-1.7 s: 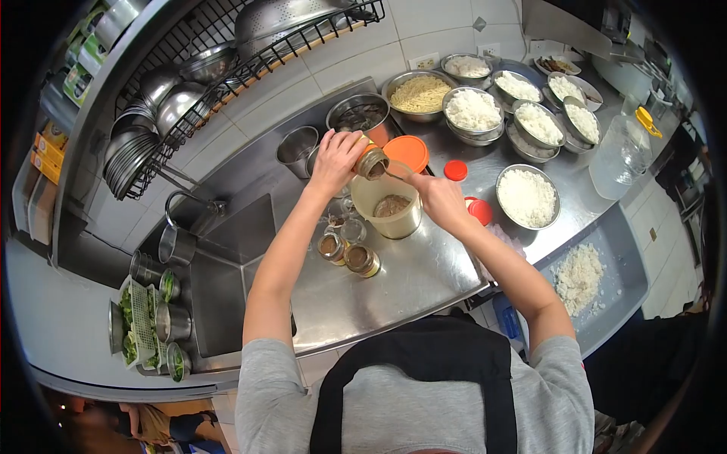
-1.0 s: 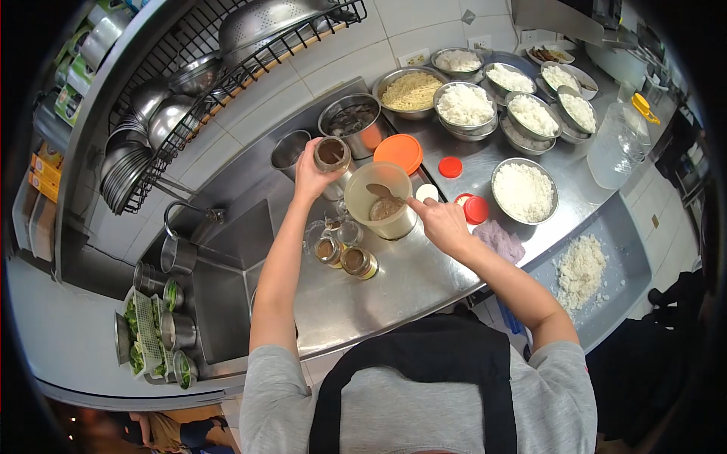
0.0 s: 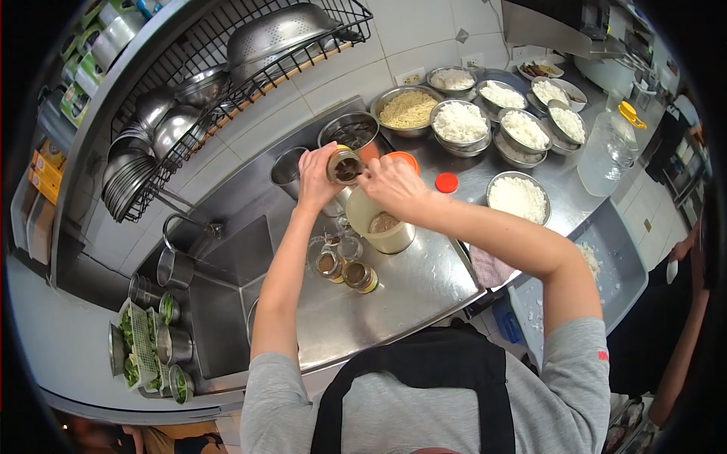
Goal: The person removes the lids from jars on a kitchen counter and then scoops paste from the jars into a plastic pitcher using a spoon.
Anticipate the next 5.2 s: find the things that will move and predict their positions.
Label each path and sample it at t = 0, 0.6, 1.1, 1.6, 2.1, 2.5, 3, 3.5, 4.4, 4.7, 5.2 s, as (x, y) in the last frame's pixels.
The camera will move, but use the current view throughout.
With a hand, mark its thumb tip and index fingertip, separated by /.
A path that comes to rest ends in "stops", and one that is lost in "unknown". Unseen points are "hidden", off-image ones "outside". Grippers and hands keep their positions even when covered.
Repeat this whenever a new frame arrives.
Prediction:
glass paste jar with yellow label: (344, 167) (353, 167) (360, 169) (354, 172) (320, 177) (327, 177) (350, 176) (362, 180) (355, 170) (357, 173) (364, 178)
metal spoon: (353, 173) (365, 172) (375, 176) (381, 193) (390, 208) (396, 211) (371, 179) (376, 182) (367, 174) (373, 179) (384, 191)
left hand: (348, 173)/(336, 142) (354, 177)/(349, 141) (354, 178)/(359, 144) (350, 180)/(352, 146) (336, 187)/(312, 158) (339, 188)/(320, 159) (350, 189)/(344, 158) (352, 196)/(365, 163) (353, 181)/(357, 146) (350, 184)/(359, 146) (350, 183)/(367, 151)
right hand: (375, 182)/(374, 176) (387, 178)/(386, 168) (395, 184)/(391, 176) (399, 206)/(388, 200) (426, 225)/(410, 210) (428, 223)/(416, 210) (402, 197)/(391, 180) (401, 192)/(400, 185) (390, 187)/(389, 179) (395, 186)/(390, 172) (394, 190)/(385, 186)

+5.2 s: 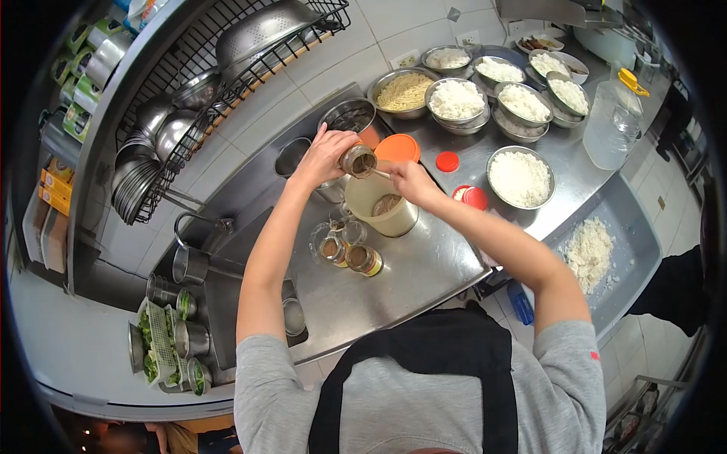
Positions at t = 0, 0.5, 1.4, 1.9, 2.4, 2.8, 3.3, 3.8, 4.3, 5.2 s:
glass paste jar with yellow label: (358, 161) (330, 163) (335, 169) (346, 163) (322, 164) (315, 173) (330, 174) (320, 181) (328, 178) (336, 172)
metal spoon: (378, 173) (384, 181) (395, 189) (391, 185) (387, 187) (387, 173) (339, 172) (328, 184) (337, 180) (362, 191)
left hand: (345, 168)/(358, 135) (332, 174)/(321, 145) (335, 178)/(325, 150) (340, 174)/(334, 146) (337, 169)/(310, 148) (329, 181)/(301, 159) (335, 187)/(319, 158) (324, 194)/(310, 162) (328, 190)/(318, 155) (330, 183)/(330, 147)
right hand: (388, 171)/(379, 168) (411, 192)/(403, 180) (424, 203)/(422, 196) (427, 195)/(410, 183) (425, 202)/(409, 186) (423, 182)/(409, 173) (362, 171)/(351, 161) (349, 186)/(345, 176) (357, 182)/(351, 171) (382, 199)/(369, 196)

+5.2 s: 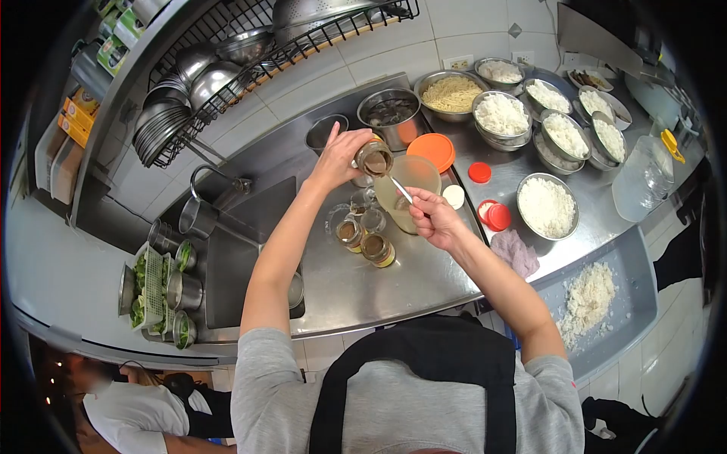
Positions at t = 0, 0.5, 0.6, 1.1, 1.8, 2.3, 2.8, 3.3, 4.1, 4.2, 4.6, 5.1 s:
glass paste jar with yellow label: (373, 158) (309, 176) (312, 184) (336, 185) stops
glass paste jar with yellow label: (350, 235) (350, 235) (350, 235) (350, 235) (346, 232) (283, 226) (249, 192) (258, 185) (272, 197) (283, 181) (366, 155) (382, 158)
metal spoon: (395, 183) (420, 184) (416, 186) (414, 182) (413, 185) (410, 185) (414, 177) (413, 177) (412, 176) (399, 166) (389, 156) (399, 149)
left hand: (364, 167)/(373, 131) (326, 180)/(302, 168) (327, 189)/(307, 181) (329, 194)/(309, 178) (355, 240)/(335, 219) (288, 232)/(272, 213) (246, 195)/(248, 179) (253, 186)/(260, 172) (282, 199)/(268, 188) (297, 189)/(281, 171) (366, 173)/(358, 139) (375, 169)/(381, 137)
right hand: (414, 195)/(402, 189) (457, 210)/(440, 190) (454, 208)/(437, 189) (448, 202)/(432, 187) (444, 200)/(431, 188) (440, 203)/(429, 191) (437, 202)/(428, 186) (437, 202)/(428, 186) (438, 194)/(430, 182) (433, 186)/(421, 172) (428, 174)/(412, 157) (424, 152)/(413, 146)

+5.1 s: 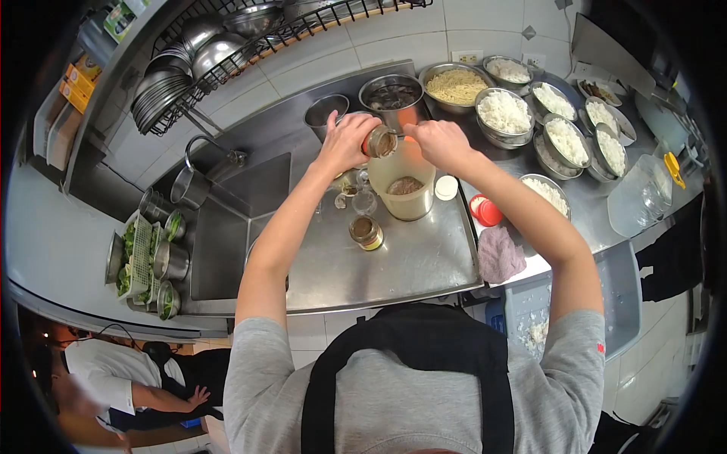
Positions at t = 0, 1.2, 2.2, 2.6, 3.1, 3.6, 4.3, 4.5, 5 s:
glass paste jar with yellow label: (378, 141) (389, 156) (393, 153) (381, 142) (380, 144) (389, 148) (390, 148) (383, 140) (384, 139)
metal spoon: (396, 134) (401, 167) (418, 169) (415, 171) (416, 170) (415, 165) (417, 173) (417, 175) (419, 179)
left hand: (370, 151)/(380, 120) (367, 160)/(395, 138) (374, 151)/(401, 134) (367, 145)/(383, 120) (370, 147)/(384, 124) (372, 153)/(392, 129) (377, 146)/(398, 127) (367, 142)/(387, 122) (367, 141)/(385, 120)
right hand: (421, 139)/(411, 131) (427, 182)/(411, 166) (452, 178)/(439, 168) (451, 188)/(439, 178) (454, 189)/(445, 177) (443, 180)/(435, 168) (438, 180)/(426, 171) (449, 189)/(439, 176) (458, 198)/(439, 179)

